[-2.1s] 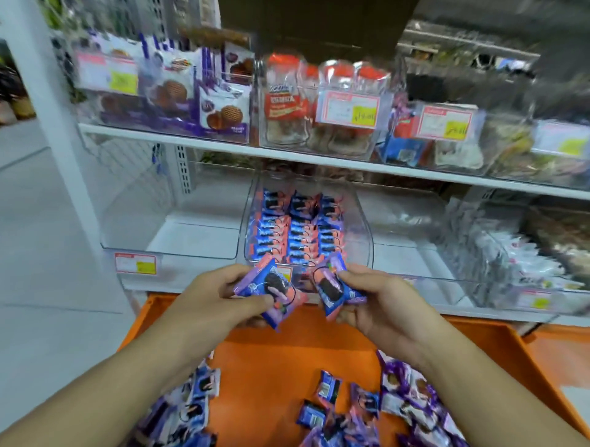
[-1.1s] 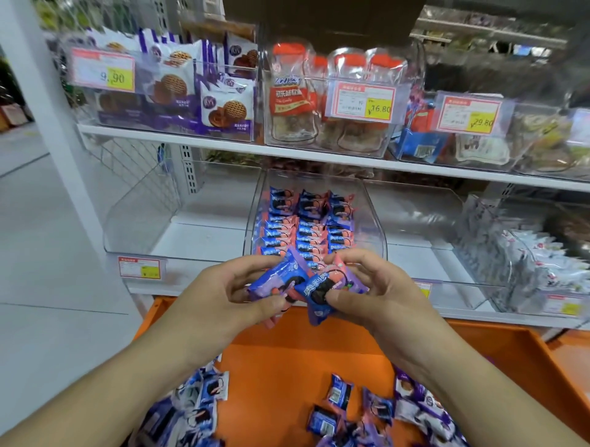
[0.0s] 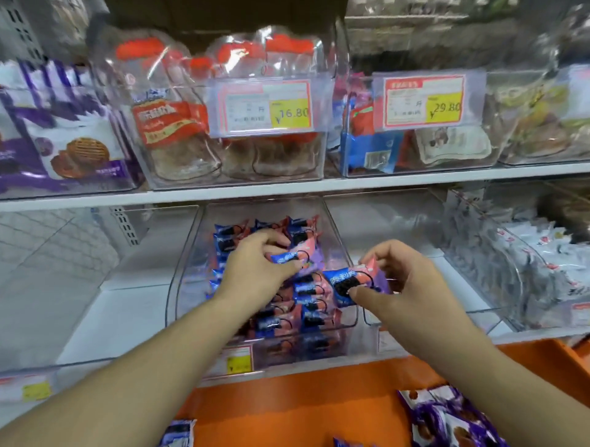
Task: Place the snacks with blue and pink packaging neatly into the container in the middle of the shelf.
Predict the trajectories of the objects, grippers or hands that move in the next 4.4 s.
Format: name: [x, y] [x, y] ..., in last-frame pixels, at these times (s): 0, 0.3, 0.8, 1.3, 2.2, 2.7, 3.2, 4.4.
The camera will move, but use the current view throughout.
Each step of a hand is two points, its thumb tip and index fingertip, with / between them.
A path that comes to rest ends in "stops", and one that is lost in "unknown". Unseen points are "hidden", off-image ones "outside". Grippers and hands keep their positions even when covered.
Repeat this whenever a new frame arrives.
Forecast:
blue and pink cookie packet: [295, 253] [309, 249] stops
blue and pink cookie packet: [355, 281] [355, 279] [353, 279] [275, 251] [270, 246] [269, 251] stops
blue and pink cookie packet: hidden hidden hidden hidden hidden hidden outside [164, 435]
blue and pink cookie packet: outside outside outside outside outside outside outside [176, 446]
left hand: [301, 264]/[289, 252] [315, 252]/[307, 241] [306, 237]/[314, 235] [268, 252]/[268, 242] [268, 246]/[266, 230] [297, 426]/[296, 437] outside [172, 443]/[183, 396]
right hand: [352, 291]/[364, 272] [352, 286]/[367, 275] [350, 286]/[365, 279] [328, 302]/[332, 251] [343, 309]/[339, 254] [336, 446]/[322, 403] outside/[329, 424] [232, 432]/[207, 420]

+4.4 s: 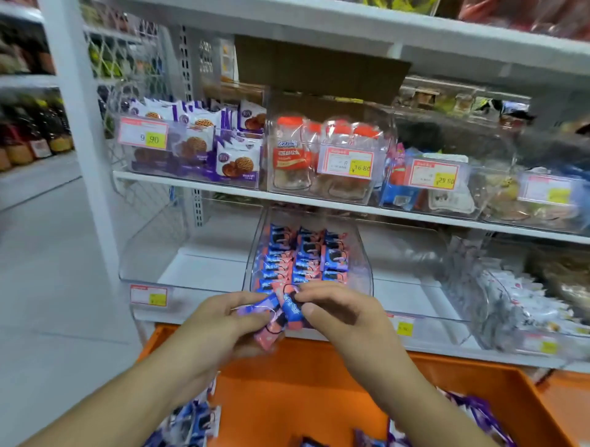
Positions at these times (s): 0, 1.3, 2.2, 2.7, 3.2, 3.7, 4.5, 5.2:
blue and pink cookie packet: [264, 318] [271, 291] [251, 279] [242, 268] [242, 267] [254, 262] [276, 249] [278, 252]
blue and pink cookie packet: [290, 305] [316, 279] [312, 300] [291, 251] [278, 244] [279, 239] stops
left hand: [269, 321]/[273, 303] [268, 301]/[270, 280] [257, 286]/[253, 263] [242, 274]/[238, 261] [242, 272]/[239, 259] [255, 271]/[251, 251] [261, 295]/[255, 245] [279, 345]/[286, 321]
right hand: [307, 315]/[299, 304] [318, 300]/[324, 269] [313, 313]/[316, 276] [292, 256]/[299, 247] [283, 248]/[285, 237] [280, 256]/[272, 242] [279, 251]/[280, 240] [317, 329]/[306, 316]

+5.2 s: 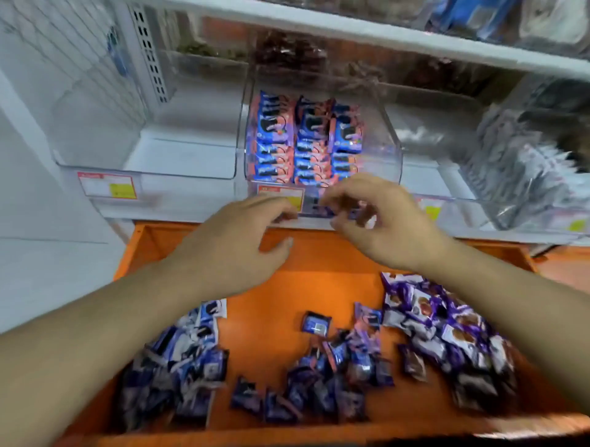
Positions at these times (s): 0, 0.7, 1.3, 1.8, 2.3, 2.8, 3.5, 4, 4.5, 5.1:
blue and pink cookie packet: hidden [303, 369] [285, 276] [304, 187] [293, 180] [294, 194] [322, 123] [323, 124] hidden hidden
blue and pink cookie packet: [316, 323] [312, 325] [334, 259] [379, 196] [367, 175] [387, 180] [422, 146] [411, 146] [393, 135] [328, 128]
left hand: [293, 239]/[299, 211] [302, 381]/[307, 362] [278, 283]/[292, 270] [305, 194]/[312, 181] [288, 187]/[284, 162] [300, 209]/[297, 168] [326, 128]/[325, 115] [325, 131]/[330, 110] [380, 158]/[393, 127] [323, 138]/[318, 121]
right hand: [338, 220]/[324, 205] [317, 331]/[305, 314] [338, 249]/[316, 258] [387, 195]/[352, 192] [377, 174]/[358, 171] [389, 180]/[383, 179] [420, 152]/[422, 143] [407, 153]/[411, 145] [402, 142]/[413, 129] [398, 178]/[411, 125]

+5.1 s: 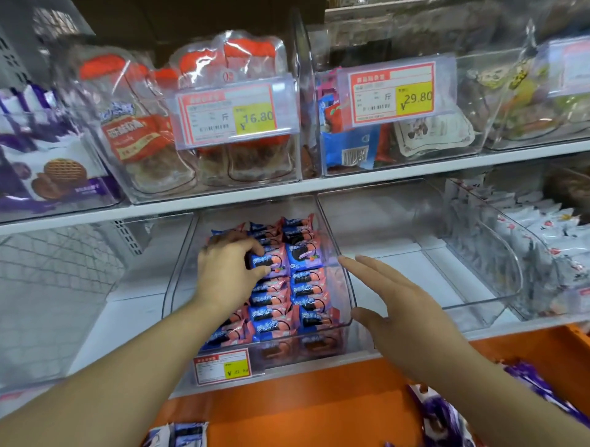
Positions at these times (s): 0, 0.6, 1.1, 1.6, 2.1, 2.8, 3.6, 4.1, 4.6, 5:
blue and pink cookie packet: [268, 262] [256, 274] [278, 272] stops
blue and pink cookie packet: hidden hidden hidden [303, 227] [286, 230] [315, 283] [311, 278] [300, 226] [302, 228] [305, 228]
left hand: [271, 267]/[261, 253] [269, 273]/[261, 251] [286, 237]/[285, 231] [303, 232]/[304, 227] [266, 230]/[274, 227] [312, 300]/[311, 258] [318, 296]/[314, 263] [299, 233]/[301, 222] [302, 238]/[304, 231] [304, 235]/[303, 237]
right hand: [351, 306]/[342, 249] [351, 307]/[343, 251] [354, 302]/[343, 251] [350, 296]/[340, 251] [343, 297]/[337, 248] [330, 282]/[332, 276] [331, 277]/[326, 249] [343, 288]/[338, 242] [343, 290]/[335, 248] [341, 293]/[331, 251]

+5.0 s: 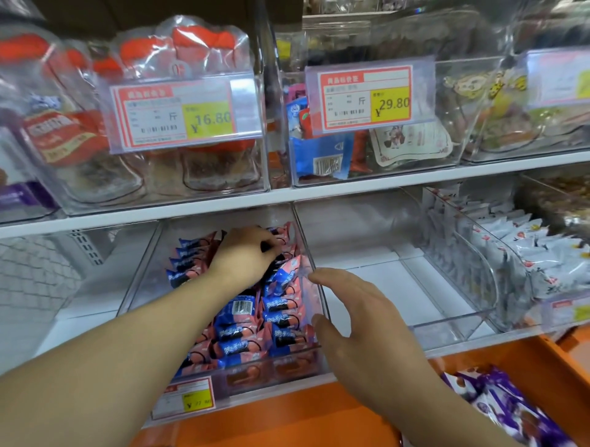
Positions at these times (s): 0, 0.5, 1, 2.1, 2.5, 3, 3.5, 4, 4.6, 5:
blue and pink cookie packet: [287, 274] [278, 260] stops
blue and pink cookie packet: [238, 309] [238, 309] [238, 309] [215, 299] [229, 279] [229, 274] [259, 303] [227, 289] [253, 309] [223, 270]
left hand: [278, 245]/[278, 247] [276, 266]/[274, 249] [244, 270]/[239, 257] [243, 298]/[244, 277] [238, 268]/[239, 259] [230, 264]/[235, 245] [273, 311]/[270, 273] [245, 289]/[239, 270] [270, 316]/[274, 277] [240, 278]/[237, 252]
right hand: [314, 312]/[304, 266] [314, 312]/[307, 264] [316, 314]/[309, 267] [315, 320]/[304, 273] [315, 318]/[306, 271] [315, 319]/[305, 273] [297, 302]/[289, 282] [313, 325]/[300, 270] [292, 309]/[280, 271] [305, 308]/[298, 262]

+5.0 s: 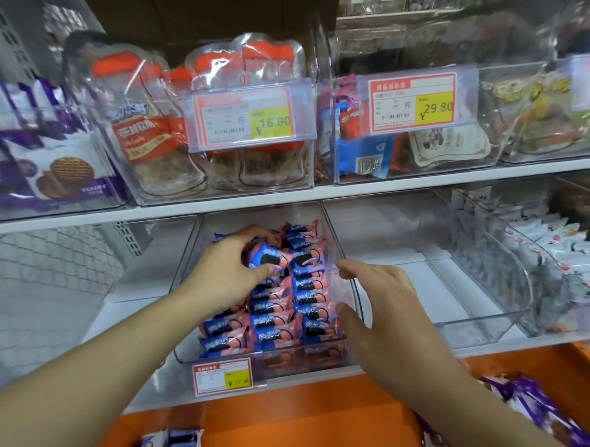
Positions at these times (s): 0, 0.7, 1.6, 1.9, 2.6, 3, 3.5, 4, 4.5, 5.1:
blue and pink cookie packet: [268, 259] [270, 268] hidden hidden [243, 297] [243, 297] [243, 297] [243, 297] hidden hidden
blue and pink cookie packet: hidden hidden outside outside outside [163, 436] [123, 446] outside [293, 289] [312, 266]
blue and pink cookie packet: hidden outside outside outside outside [259, 429] [273, 419] outside [367, 299] [382, 310]
left hand: [275, 270]/[273, 245] [272, 279]/[268, 254] outside outside outside outside/[166, 393] outside/[132, 400] outside/[152, 409] [299, 300]/[286, 283] [312, 269]/[309, 249]
right hand: [341, 299]/[334, 255] [343, 310]/[336, 260] outside outside outside outside/[258, 380] outside/[263, 391] outside/[255, 407] [368, 308]/[366, 287] [377, 321]/[372, 298]

